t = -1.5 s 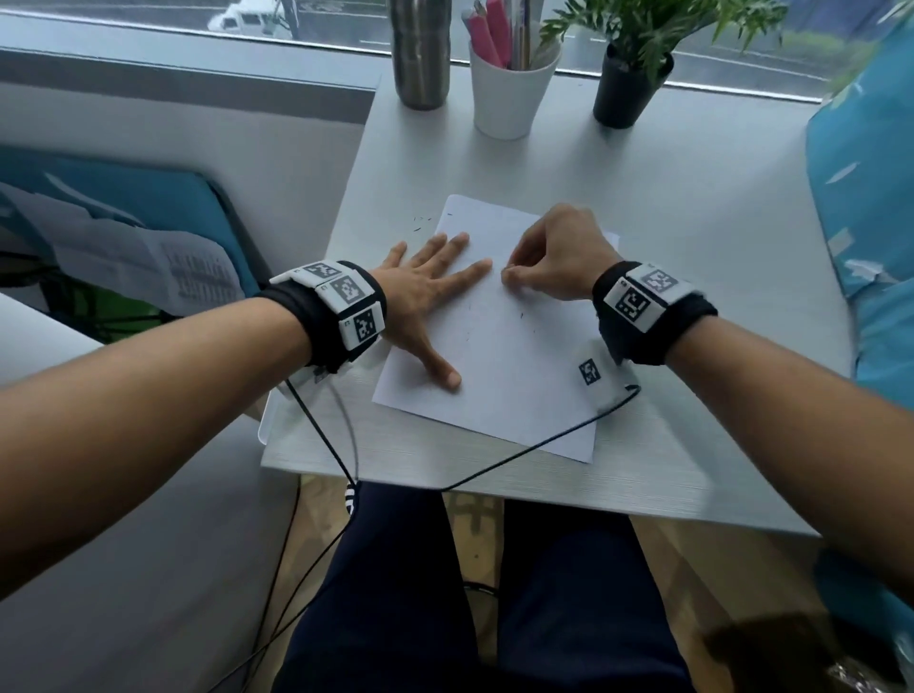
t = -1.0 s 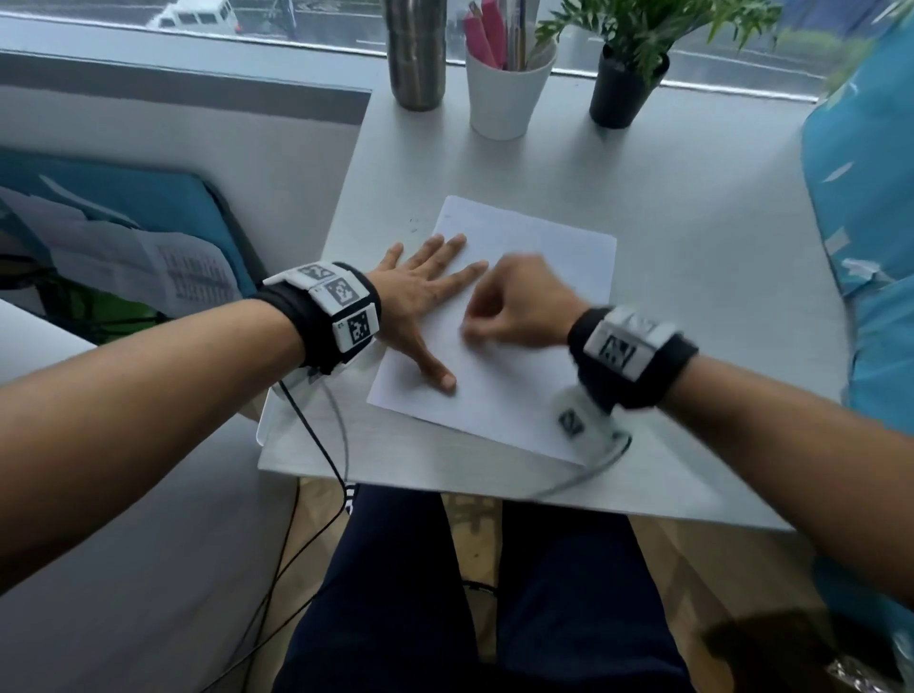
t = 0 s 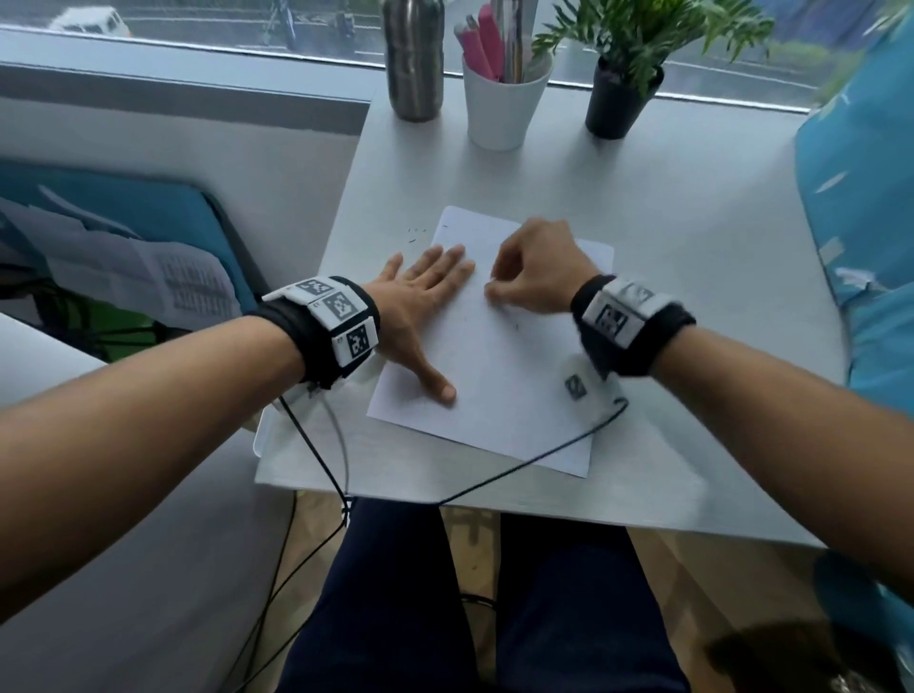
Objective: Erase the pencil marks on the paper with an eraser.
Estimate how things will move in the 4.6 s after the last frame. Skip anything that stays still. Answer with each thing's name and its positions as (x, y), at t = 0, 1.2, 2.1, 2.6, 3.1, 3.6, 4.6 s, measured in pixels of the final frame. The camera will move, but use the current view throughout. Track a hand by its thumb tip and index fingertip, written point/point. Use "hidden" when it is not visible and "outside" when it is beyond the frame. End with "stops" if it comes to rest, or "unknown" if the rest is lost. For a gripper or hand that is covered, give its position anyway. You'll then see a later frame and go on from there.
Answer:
small white eraser: (490, 289) (471, 305) (549, 320) (549, 317) (549, 318) (455, 245) (441, 290)
left hand: (455, 400)/(469, 259) (449, 405)/(470, 260) (539, 477)/(578, 399) (523, 427)/(535, 324) (454, 357)/(459, 234) stops
right hand: (489, 289)/(494, 288) (476, 302)/(483, 299) (548, 326)/(554, 320) (550, 324)/(554, 318) (549, 325)/(552, 321) (456, 247)/(457, 250) (453, 290)/(461, 292)

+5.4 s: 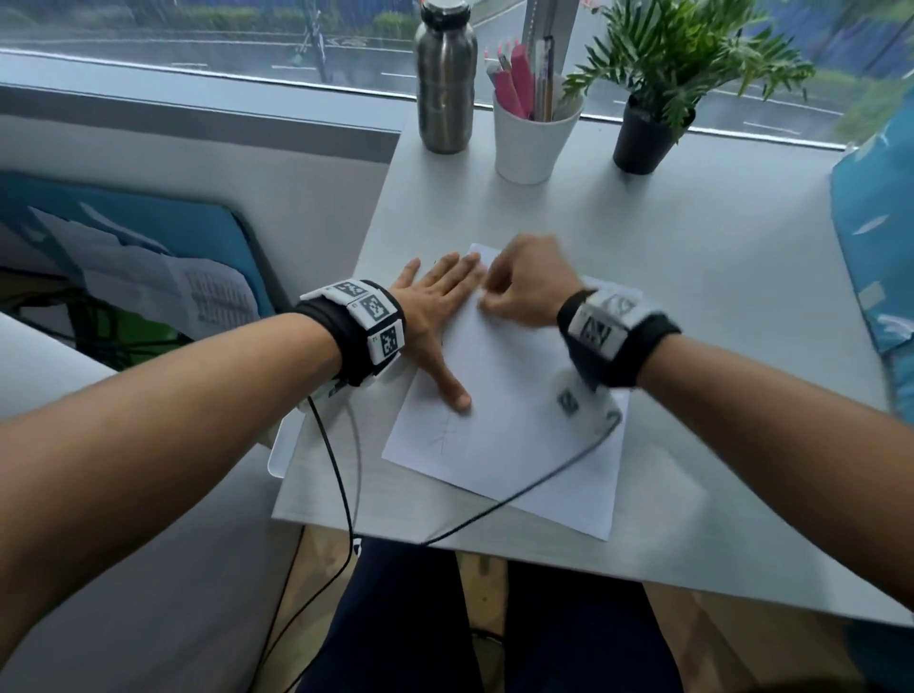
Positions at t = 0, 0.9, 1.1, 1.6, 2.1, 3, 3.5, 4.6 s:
small white eraser: (483, 297) (449, 346) (488, 294) (500, 281) (474, 322) (499, 299) (471, 338) (462, 358)
right hand: (486, 299)/(495, 305) (465, 343)/(481, 349) (488, 300)/(495, 305) (497, 285)/(505, 292) (483, 320)/(496, 324) (499, 298)/(511, 304) (483, 338)/(492, 344) (476, 360)/(484, 364)

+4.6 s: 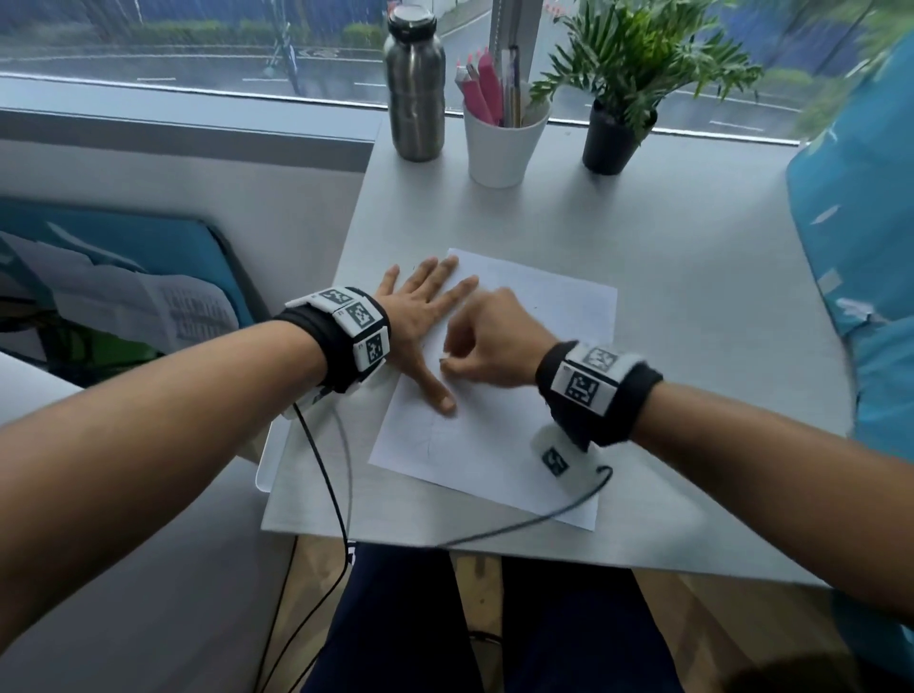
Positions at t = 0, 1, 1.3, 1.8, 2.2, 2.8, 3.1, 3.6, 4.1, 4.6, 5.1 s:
small white eraser: (444, 360) (497, 292) (494, 300) (481, 324) (491, 314) (565, 347) stops
left hand: (451, 411)/(472, 273) (450, 410)/(473, 275) (451, 410)/(474, 275) (451, 412)/(474, 276) (449, 410)/(474, 275) (453, 405)/(477, 280) (482, 349)/(466, 278) (509, 398)/(520, 325) (537, 371)/(532, 295) (536, 370)/(533, 297) (484, 418)/(496, 326)
right hand: (458, 361)/(466, 364) (493, 296)/(500, 295) (492, 303)/(501, 303) (483, 326)/(490, 326) (492, 316)/(497, 317) (565, 345)/(569, 348) stops

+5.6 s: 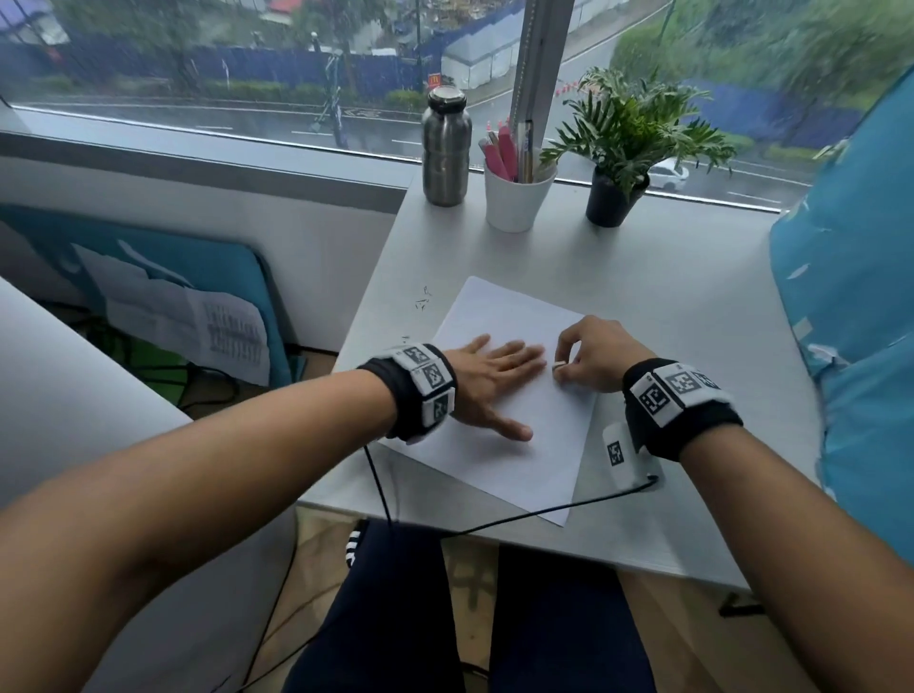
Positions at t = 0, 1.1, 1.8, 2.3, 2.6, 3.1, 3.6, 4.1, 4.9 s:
small white eraser: (558, 366) (433, 382) (439, 385) (432, 402) (434, 402) (468, 351) (456, 384) (440, 425) (474, 384)
left hand: (528, 431)/(539, 354) (431, 454)/(454, 325) (433, 456)/(452, 328) (434, 455)/(453, 326) (435, 454)/(453, 327) (434, 455)/(453, 329) (430, 457)/(464, 340) stops
right hand: (557, 371)/(557, 370) (442, 383)/(447, 383) (451, 385)/(456, 386) (443, 406)/(449, 410) (446, 406)/(448, 409) (469, 354)/(473, 353) (462, 388)/(466, 386) (451, 428)/(451, 428) (477, 391)/(478, 389)

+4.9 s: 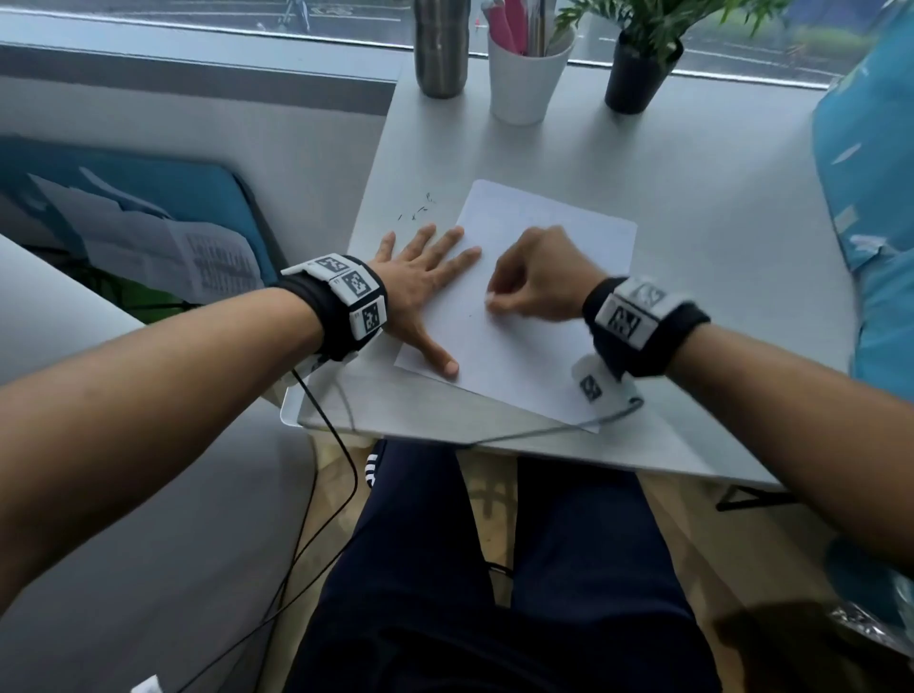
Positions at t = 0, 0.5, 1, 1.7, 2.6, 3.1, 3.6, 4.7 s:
small white eraser: (490, 297) (497, 323) (560, 310) (561, 308) (561, 309) (555, 310) hidden (459, 305)
left hand: (454, 376)/(475, 247) (453, 378)/(476, 250) (473, 325)/(445, 234) (533, 415)/(524, 312) (482, 316)/(444, 239) (423, 375)/(452, 260) (425, 381)/(454, 259) (428, 384)/(454, 257)
right hand: (494, 304)/(494, 302) (500, 329)/(504, 327) (559, 312)/(565, 314) (563, 318)/(564, 313) (561, 318)/(564, 315) (559, 313)/(558, 314) (448, 338)/(446, 338) (462, 307)/(462, 304)

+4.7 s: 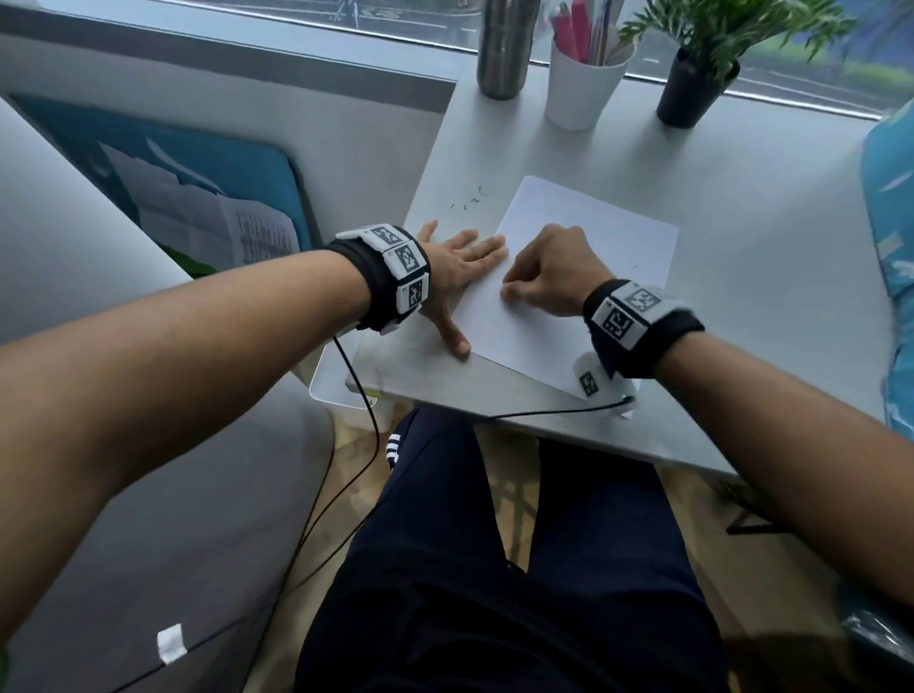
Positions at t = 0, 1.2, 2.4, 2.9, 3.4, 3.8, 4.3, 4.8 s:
small white eraser: (506, 289) (500, 312) (591, 303) stops
left hand: (468, 360)/(501, 246) (468, 361)/(513, 255) (486, 324)/(481, 232) (501, 393)/(518, 318) (538, 350)/(533, 277) (549, 386)/(563, 311) (509, 371)/(528, 300) (493, 355)/(506, 286)
right hand: (508, 290)/(508, 288) (508, 316)/(504, 313) (590, 304)/(597, 302) (592, 303)/(599, 299) stops

